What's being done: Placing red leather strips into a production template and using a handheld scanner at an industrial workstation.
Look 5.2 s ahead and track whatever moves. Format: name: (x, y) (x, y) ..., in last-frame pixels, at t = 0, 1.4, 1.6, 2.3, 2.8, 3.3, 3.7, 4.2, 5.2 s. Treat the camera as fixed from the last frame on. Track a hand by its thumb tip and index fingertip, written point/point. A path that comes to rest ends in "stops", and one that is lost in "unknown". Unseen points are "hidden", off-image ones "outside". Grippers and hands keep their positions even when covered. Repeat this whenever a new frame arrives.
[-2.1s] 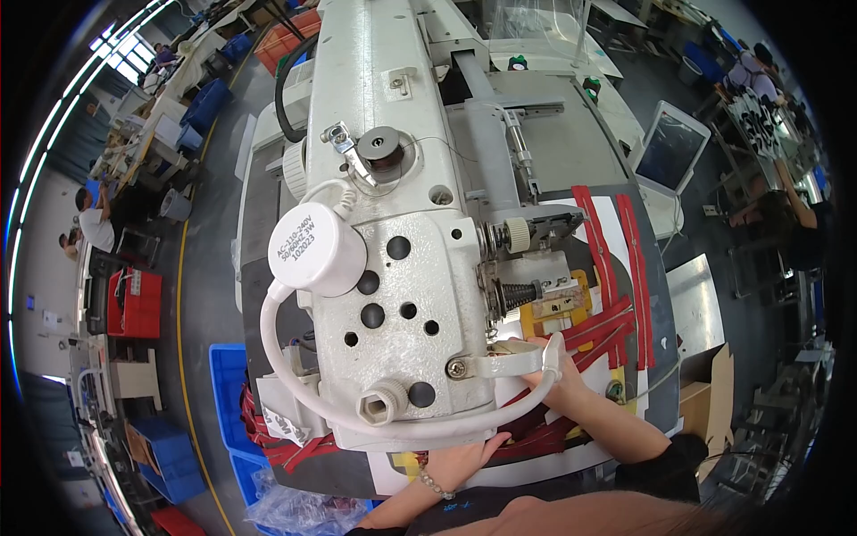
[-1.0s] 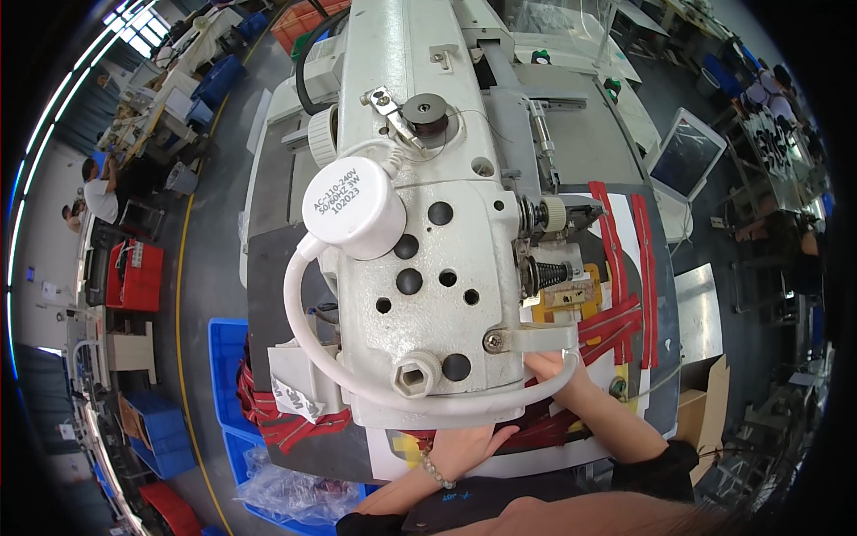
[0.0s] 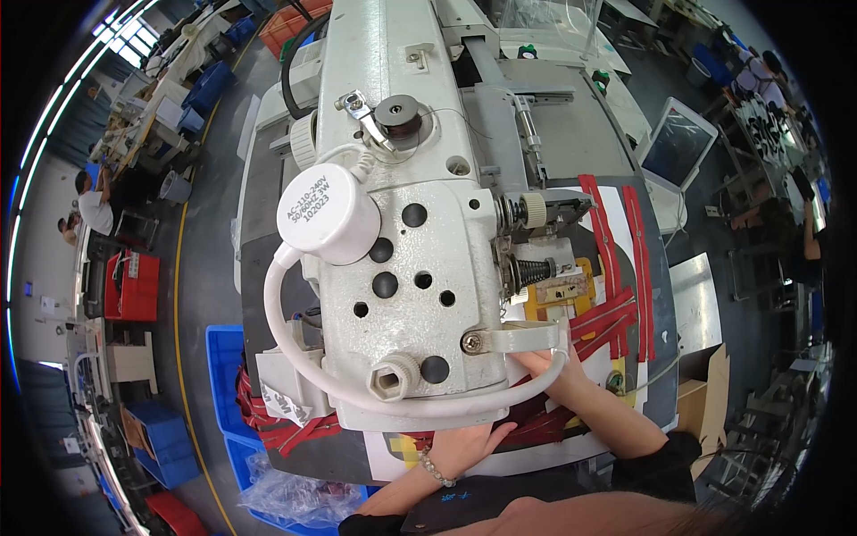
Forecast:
red zipper strip with maroon leather end tab: (599, 311) (581, 320) (583, 318) (583, 318) (594, 312) (594, 312) stops
right hand: (522, 361)/(506, 342) (509, 373)/(497, 356) (497, 377)/(480, 359) (489, 367)/(468, 358) (520, 359)/(501, 347) (522, 358)/(503, 347) (523, 357)/(505, 347) (526, 359)/(507, 346) (519, 364)/(506, 350)

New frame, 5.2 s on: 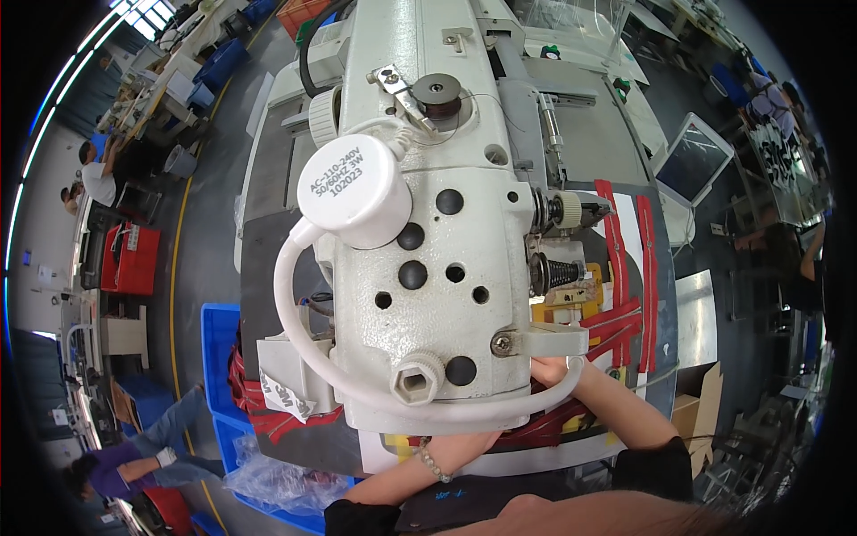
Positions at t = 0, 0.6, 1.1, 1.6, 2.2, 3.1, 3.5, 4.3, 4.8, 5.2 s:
red zipper strip with maroon leather end tab: (605, 318) (601, 321) (600, 320) (599, 321) (600, 321) (593, 320) (593, 323) (585, 322) (573, 324) (570, 324)
left hand: (508, 423)/(509, 384) (507, 426)/(506, 388) (506, 425)/(503, 386) (507, 422)/(501, 383) (511, 425)/(506, 384) (453, 380)/(452, 360) (445, 374)/(452, 359) (447, 370)/(473, 347) (452, 370)/(453, 350) (447, 366)/(439, 339)
right hand: (520, 364)/(508, 349) (519, 368)/(502, 349) (518, 367)/(504, 349) (520, 367)/(504, 349) (520, 366)/(505, 347) (516, 365)/(499, 355) (514, 364)/(496, 353) (506, 370)/(493, 352) (486, 366)/(482, 347) (485, 367)/(479, 344)

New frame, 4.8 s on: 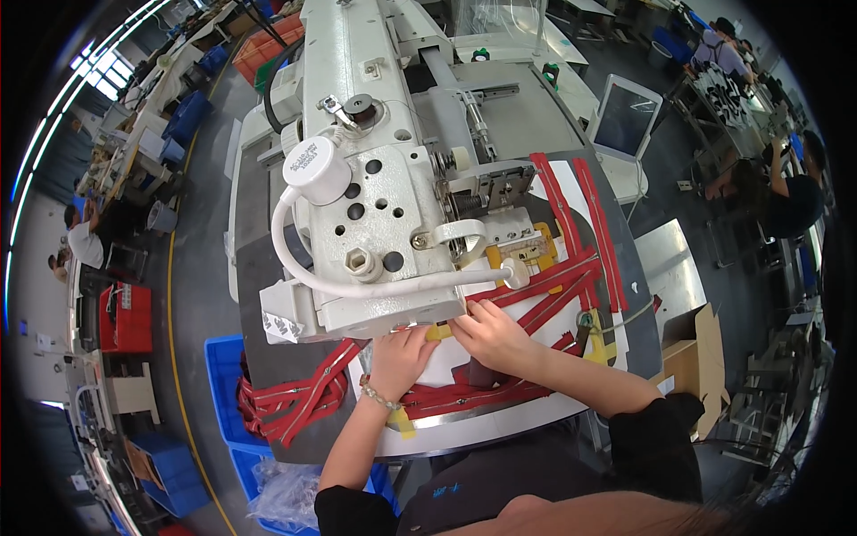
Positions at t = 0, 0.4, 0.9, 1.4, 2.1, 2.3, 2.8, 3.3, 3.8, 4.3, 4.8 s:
red zipper strip with maroon leather end tab: (536, 281) (533, 282) (533, 278) (533, 281) (533, 279) (533, 277) (538, 270) (536, 259) (536, 256) (534, 279) (536, 278)
left hand: (437, 346)/(434, 326) (432, 345)/(420, 320) (428, 339)/(432, 315) (428, 341)/(432, 314) (427, 339)/(432, 313) (425, 339)/(430, 314) (413, 338)/(406, 315) (427, 325)/(414, 296) (425, 322)/(406, 304) (428, 343)/(399, 309) (433, 342)/(406, 308)
right hand: (465, 334)/(458, 317) (465, 336)/(454, 315) (463, 331)/(457, 317) (464, 334)/(457, 319) (463, 332)/(455, 316) (464, 332)/(457, 319) (468, 328)/(460, 319) (472, 316)/(466, 308) (467, 314)/(466, 307) (475, 332)/(471, 325) (459, 278)/(468, 244)

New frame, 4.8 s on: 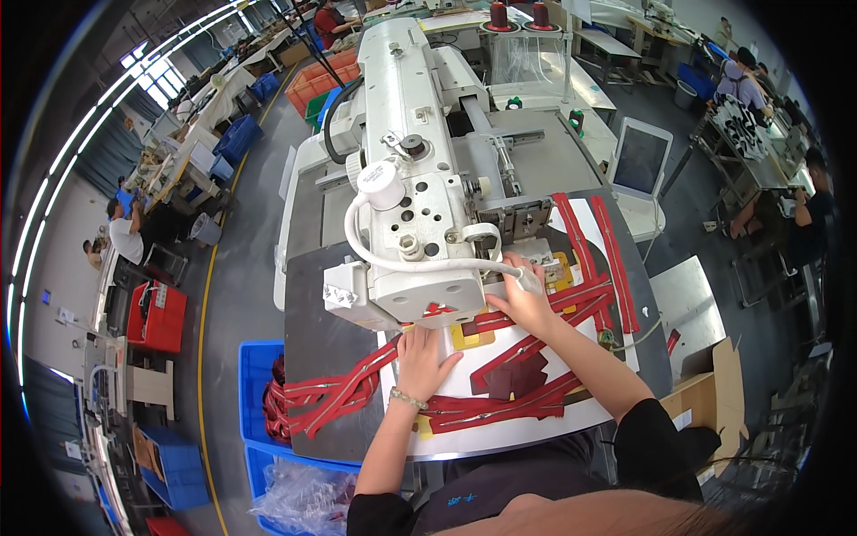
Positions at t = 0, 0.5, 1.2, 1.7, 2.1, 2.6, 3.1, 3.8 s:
red zipper strip with maroon leather end tab: (553, 300) (555, 300) (551, 299) (586, 306) (516, 385) (482, 398) (477, 399) (474, 400)
left hand: (459, 356)/(437, 323) (445, 348)/(437, 347) (442, 347)/(433, 347) (461, 348)/(455, 346) (462, 360)/(471, 344) (447, 388)/(463, 384) (459, 380)/(462, 385) (453, 378)/(458, 386)
right hand: (485, 298)/(495, 269) (496, 326)/(508, 307) (472, 323)/(481, 317) (515, 329)/(528, 332) (497, 381)/(505, 386) (481, 392)/(470, 398) stops

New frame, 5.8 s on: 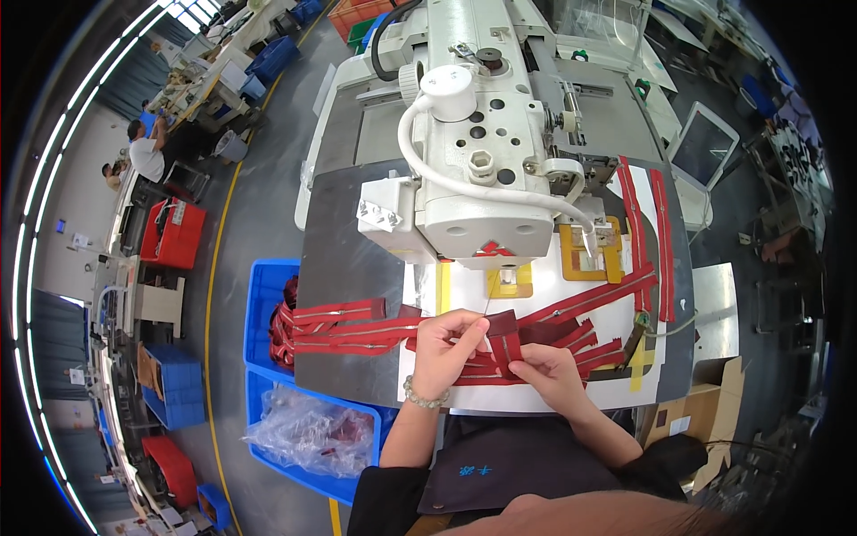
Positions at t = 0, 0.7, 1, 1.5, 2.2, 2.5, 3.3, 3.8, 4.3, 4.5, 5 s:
red zipper strip with maroon leather end tab: (506, 348) (501, 329) (433, 325) (367, 314) (350, 331) (360, 309) stops
small maroon leather patch: hidden hidden hidden (511, 344) (506, 350) (511, 364) (533, 371) (531, 348) stops
left hand: (484, 322)/(489, 324) (492, 340)/(474, 320) (426, 354)/(438, 337) (353, 320)/(341, 307) (397, 323)/(405, 291) (511, 356)/(517, 321) (520, 398)/(532, 388) (522, 356)/(517, 351) (519, 346)/(513, 346) (521, 345)/(512, 346) (526, 346)/(510, 353)
right hand: (511, 367)/(505, 361) (504, 303)/(502, 309) (500, 291)/(477, 282) (506, 360)/(499, 343) (495, 376)/(490, 356) (504, 387)/(501, 376) (540, 364)/(538, 372) (534, 360)/(534, 356) (529, 354)/(527, 351) stops

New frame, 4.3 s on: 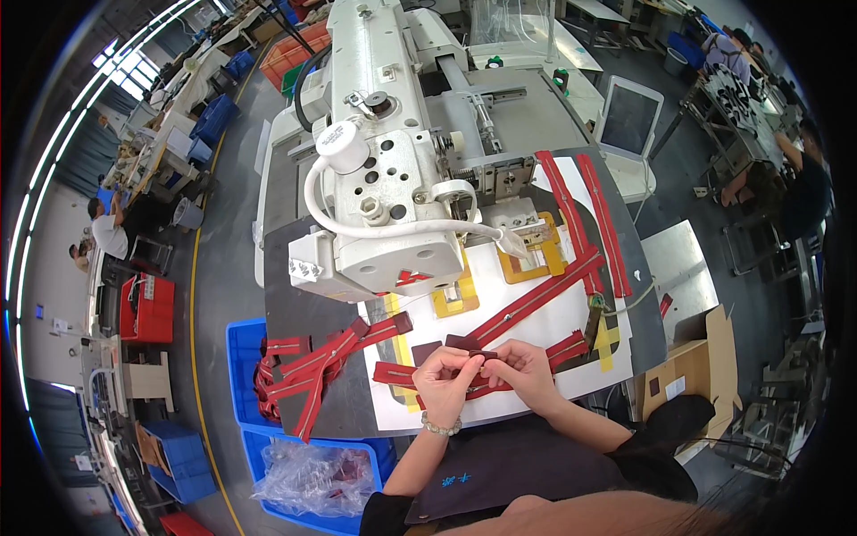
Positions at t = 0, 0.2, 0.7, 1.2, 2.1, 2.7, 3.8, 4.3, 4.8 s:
small maroon leather patch: (483, 356) (482, 357) (484, 355) (483, 356) (477, 376) (472, 362) (469, 360) (450, 292) (450, 292)
left hand: (477, 360)/(470, 361) (478, 358)/(469, 361) (482, 358)/(470, 368) (481, 358)/(465, 372) (476, 379)/(461, 386) (472, 376)/(468, 380) (464, 362)/(455, 372) (460, 333)/(443, 302) (460, 324)/(446, 297)
right hand: (488, 365)/(486, 362) (488, 363)/(486, 363) (491, 360)/(492, 363) (489, 361)/(491, 366) (484, 386)/(491, 387) (479, 373)/(485, 380) (473, 366)/(479, 369) (452, 288)/(460, 296) (453, 293)/(462, 297)

